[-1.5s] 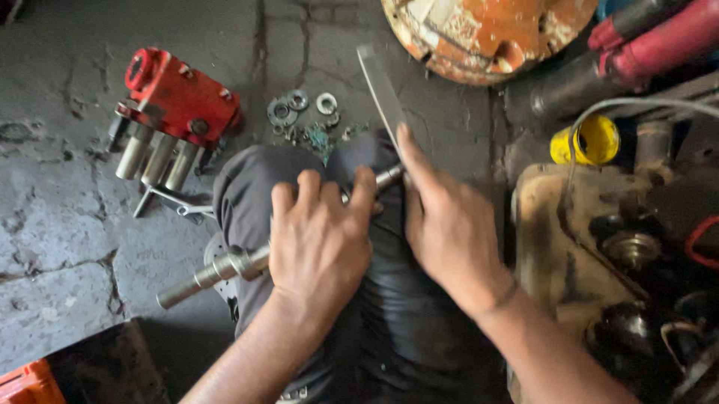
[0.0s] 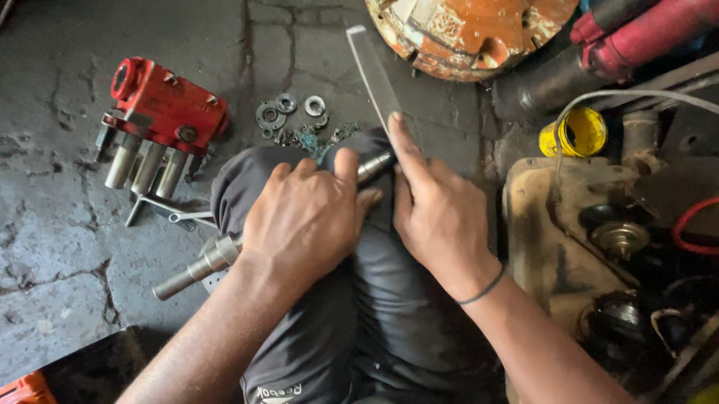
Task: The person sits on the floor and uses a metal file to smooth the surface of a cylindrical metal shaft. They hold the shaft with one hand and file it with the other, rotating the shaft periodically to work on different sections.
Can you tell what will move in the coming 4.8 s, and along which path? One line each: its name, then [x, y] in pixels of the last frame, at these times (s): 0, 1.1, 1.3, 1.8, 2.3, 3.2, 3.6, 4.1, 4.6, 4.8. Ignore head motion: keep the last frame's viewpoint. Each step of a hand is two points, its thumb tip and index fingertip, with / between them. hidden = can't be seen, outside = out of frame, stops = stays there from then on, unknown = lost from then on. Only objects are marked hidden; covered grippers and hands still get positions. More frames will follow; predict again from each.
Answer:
stepped steel shaft: [275, 226] [273, 234] [273, 233] [270, 229] [273, 225] [281, 235] [282, 231] [280, 239] [268, 240] [266, 237]
flat metal file: [411, 166] [420, 214] [418, 200] [433, 239] [414, 199] [433, 245] [429, 235] [422, 190] [420, 203] [417, 206]
left hand: [379, 201]/[341, 184] [375, 189]/[345, 176] [377, 190]/[342, 177] [372, 185]/[336, 177] [372, 173]/[338, 169] [372, 215]/[346, 184] [374, 217]/[351, 181] [380, 210]/[348, 187] [371, 208]/[341, 194] [367, 205]/[336, 193]
right hand: [408, 193]/[401, 133] [398, 213]/[398, 150] [403, 196]/[405, 137] [398, 214]/[396, 152] [405, 210]/[398, 155] [411, 232]/[411, 172] [406, 224]/[402, 161] [410, 210]/[407, 150] [411, 214]/[409, 162] [400, 211]/[396, 155]

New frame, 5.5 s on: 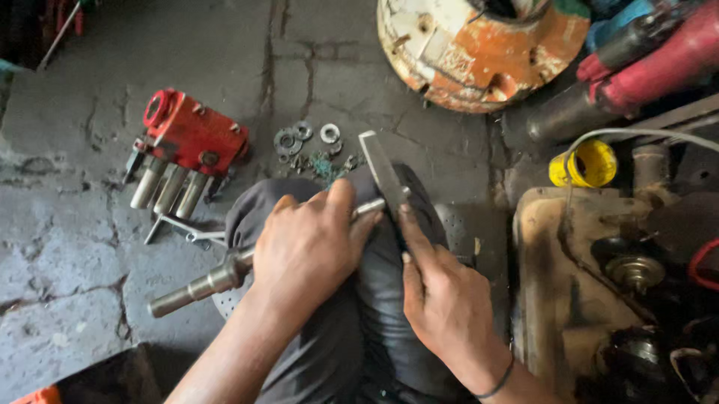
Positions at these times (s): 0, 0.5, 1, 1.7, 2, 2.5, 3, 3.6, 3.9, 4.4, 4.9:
stepped steel shaft: [277, 251] [280, 251] [282, 255] [287, 261] [290, 264] [296, 266] [301, 270] [304, 265] [291, 267] [299, 253] [294, 256]
flat metal file: [430, 265] [424, 241] [422, 214] [429, 220] [433, 254] [424, 212] [429, 248] [431, 217] [438, 256] [431, 211] [434, 218]
left hand: [377, 218]/[339, 211] [380, 214]/[345, 198] [381, 209]/[344, 200] [381, 212]/[345, 204] [384, 224]/[349, 216] [382, 230]/[366, 224] [377, 244]/[369, 229] [361, 254]/[368, 229] [376, 241]/[359, 231] [383, 230]/[348, 215] [390, 236]/[350, 206]
right hand: [401, 240]/[398, 183] [406, 240]/[404, 186] [412, 225]/[410, 171] [419, 237]/[418, 187] [408, 238]/[407, 186] [415, 229]/[412, 173] [411, 240]/[408, 180] [418, 231]/[416, 182] [411, 231]/[409, 176] [418, 223]/[417, 169] [424, 232]/[427, 180]

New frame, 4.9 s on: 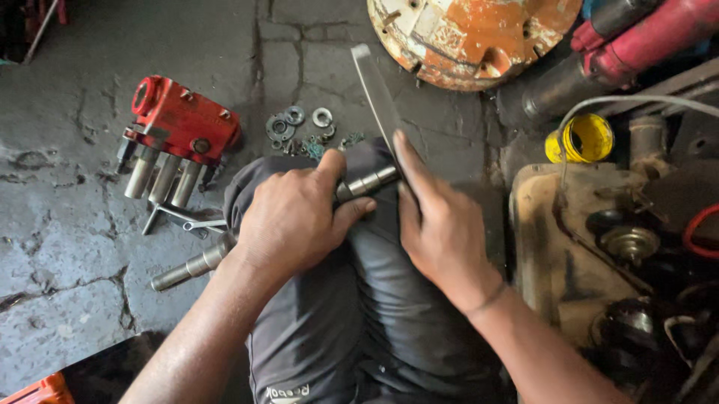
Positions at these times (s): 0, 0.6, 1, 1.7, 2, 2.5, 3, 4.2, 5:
stepped steel shaft: [277, 228] [272, 231] [282, 223] [301, 259] [304, 256] [296, 255] [295, 234] [277, 222] [273, 227]
flat metal file: [418, 184] [430, 228] [471, 240] [451, 207] [436, 218] [432, 220] [455, 241] [437, 230] [399, 203]
left hand: [374, 204]/[333, 176] [373, 211]/[331, 177] [366, 206]/[326, 188] [347, 259]/[343, 248] [349, 257]/[345, 245] [352, 257]/[348, 245] [359, 228]/[327, 207] [360, 203]/[327, 183] [357, 196]/[317, 176]
right hand: [409, 200]/[409, 144] [393, 196]/[391, 131] [454, 227]/[475, 193] [435, 207]/[420, 217] [405, 249]/[406, 236] [397, 220]/[407, 228] [432, 214]/[427, 219] [417, 226]/[419, 195] [389, 215]/[385, 149]

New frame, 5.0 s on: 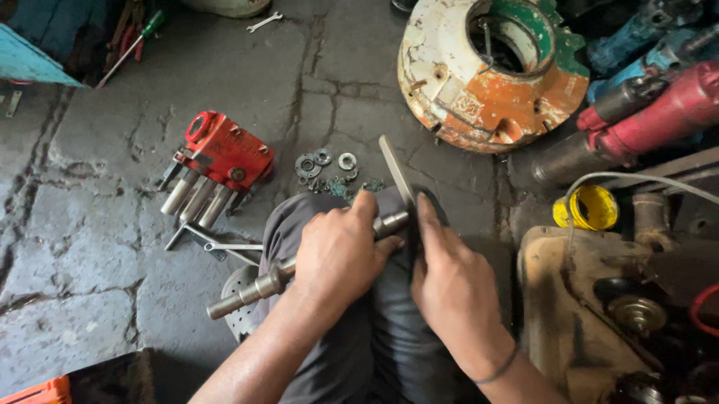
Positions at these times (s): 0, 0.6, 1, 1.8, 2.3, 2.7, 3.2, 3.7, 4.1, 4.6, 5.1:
stepped steel shaft: [317, 261] [315, 264] [310, 263] [307, 267] [313, 252] [318, 251] [309, 251] [308, 252] [310, 251] [306, 245] [299, 249]
flat metal file: [435, 254] [431, 281] [428, 291] [425, 282] [420, 243] [489, 287] [442, 266] [421, 270] [422, 263] [410, 224] [423, 283]
left hand: [396, 243]/[362, 220] [393, 246]/[362, 223] [389, 245]/[362, 221] [388, 249]/[360, 228] [391, 239]/[364, 223] [399, 251]/[372, 224] [400, 246]/[358, 190] [391, 248]/[358, 219] [389, 247]/[357, 216] [388, 241]/[350, 219] [386, 240]/[345, 220]
right hand: [424, 264]/[427, 204] [410, 254]/[409, 201] [404, 262]/[402, 206] [396, 257]/[395, 201] [398, 238]/[393, 185] [473, 294]/[501, 239] [442, 308]/[461, 250] [405, 272]/[411, 224] [409, 274]/[413, 226] [404, 252]/[410, 204] [406, 280]/[413, 226]

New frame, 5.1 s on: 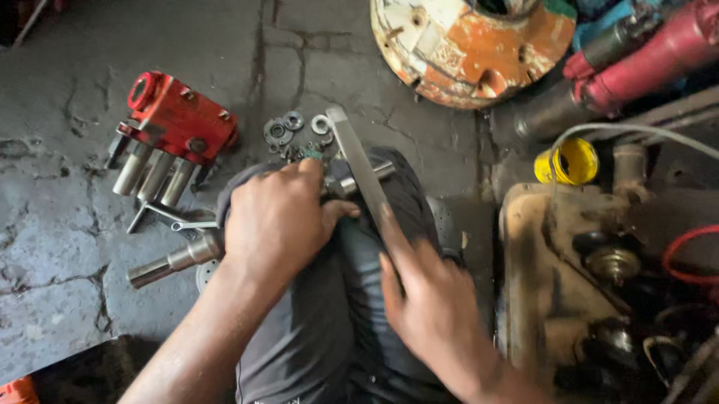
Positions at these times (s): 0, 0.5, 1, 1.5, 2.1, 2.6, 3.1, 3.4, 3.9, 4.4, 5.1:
stepped steel shaft: [262, 223] [272, 222] [275, 221] [278, 237] [285, 241] [282, 245] [283, 251] [277, 249] [282, 242] [288, 243] [297, 245]
flat metal file: [398, 249] [400, 249] [388, 204] [425, 222] [400, 213] [398, 210] [407, 243] [390, 218] [399, 231] [405, 252] [397, 222]
left hand: [357, 207]/[310, 189] [361, 206]/[320, 182] [358, 212]/[325, 188] [362, 230]/[330, 192] [352, 218]/[338, 212] [369, 228]/[346, 207] [360, 227]/[337, 204] [342, 228]/[339, 214] [351, 232]/[335, 212] [353, 238]/[338, 216] [355, 226]/[344, 212]
right hand: [380, 247]/[384, 189] [380, 249]/[383, 191] [376, 224]/[377, 170] [415, 225]/[420, 178] [387, 238]/[387, 180] [391, 238]/[387, 180] [382, 245]/[375, 175] [386, 241]/[382, 183] [383, 250]/[381, 192] [387, 261]/[389, 198] [390, 242]/[386, 180]

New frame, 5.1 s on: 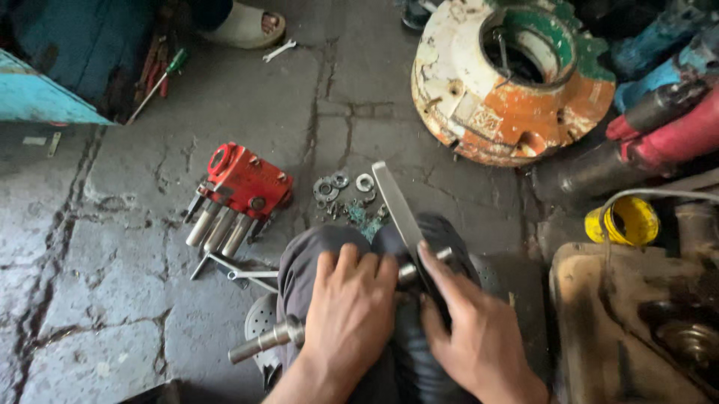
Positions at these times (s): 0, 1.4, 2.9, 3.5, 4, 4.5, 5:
stepped steel shaft: [340, 305] [336, 271] [335, 260] [351, 258] [354, 288] [356, 277] [339, 284]
flat metal file: [436, 285] [436, 279] [444, 273] [534, 286] [497, 301] [495, 287] [468, 283]
left hand: [395, 289]/[385, 275] [401, 262]/[381, 247] [398, 256]/[379, 237] [406, 261]/[390, 227] [421, 287]/[399, 256] [425, 270]/[392, 256] [418, 273]/[389, 257]
right hand: [429, 305]/[425, 244] [428, 290]/[433, 239] [420, 274]/[425, 212] [518, 283]/[544, 244] [487, 300]/[508, 272] [488, 280]/[494, 264] [456, 282]/[469, 273]

